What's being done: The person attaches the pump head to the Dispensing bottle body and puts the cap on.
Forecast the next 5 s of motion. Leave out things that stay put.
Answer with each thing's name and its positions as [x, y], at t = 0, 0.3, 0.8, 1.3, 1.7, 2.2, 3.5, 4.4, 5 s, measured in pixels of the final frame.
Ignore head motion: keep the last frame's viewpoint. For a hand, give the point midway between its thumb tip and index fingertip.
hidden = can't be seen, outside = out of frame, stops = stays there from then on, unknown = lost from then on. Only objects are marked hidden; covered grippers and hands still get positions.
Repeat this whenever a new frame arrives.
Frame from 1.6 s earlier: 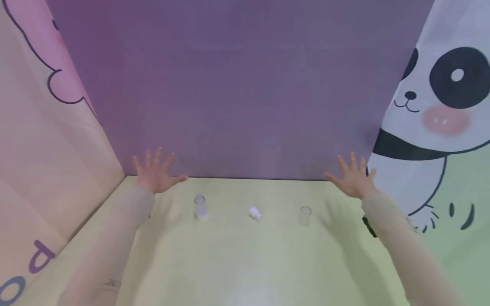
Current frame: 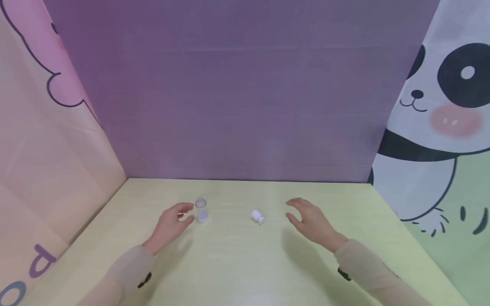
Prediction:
clear dispensing bottle body: [202, 210] [202, 210] [202, 210] [202, 209] [202, 209] [202, 209] [209, 211] [221, 212] [226, 215]
white pump head: [258, 217] [258, 217] [258, 217] [258, 217] [257, 216] [257, 215] [260, 211] [266, 205] [264, 207]
left hand: [195, 210] [194, 210] [200, 215] [203, 213] [203, 212] [204, 211] [210, 214] [221, 212] [227, 214]
right hand: [288, 208] [278, 215] [270, 212] [263, 214] [259, 218] [256, 218] [260, 214] [265, 204] [264, 206]

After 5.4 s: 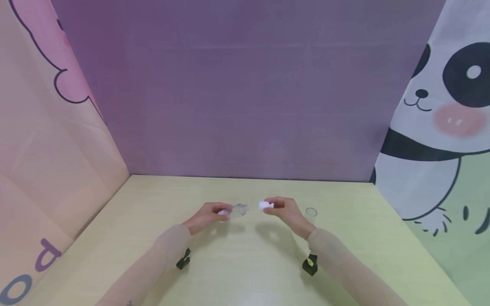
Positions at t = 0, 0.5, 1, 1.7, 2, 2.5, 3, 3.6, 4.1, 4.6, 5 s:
white pump head: [266, 205] [263, 207] [260, 208] [259, 210] [258, 209] [256, 206] [256, 208] [256, 207] [257, 207] [260, 206] [261, 206]
left hand: [233, 212] [238, 213] [240, 214] [241, 213] [239, 213] [238, 211] [239, 213] [239, 212] [240, 212] stops
right hand: [265, 205] [263, 206] [258, 207] [256, 209] [255, 208] [255, 207] [257, 206] stops

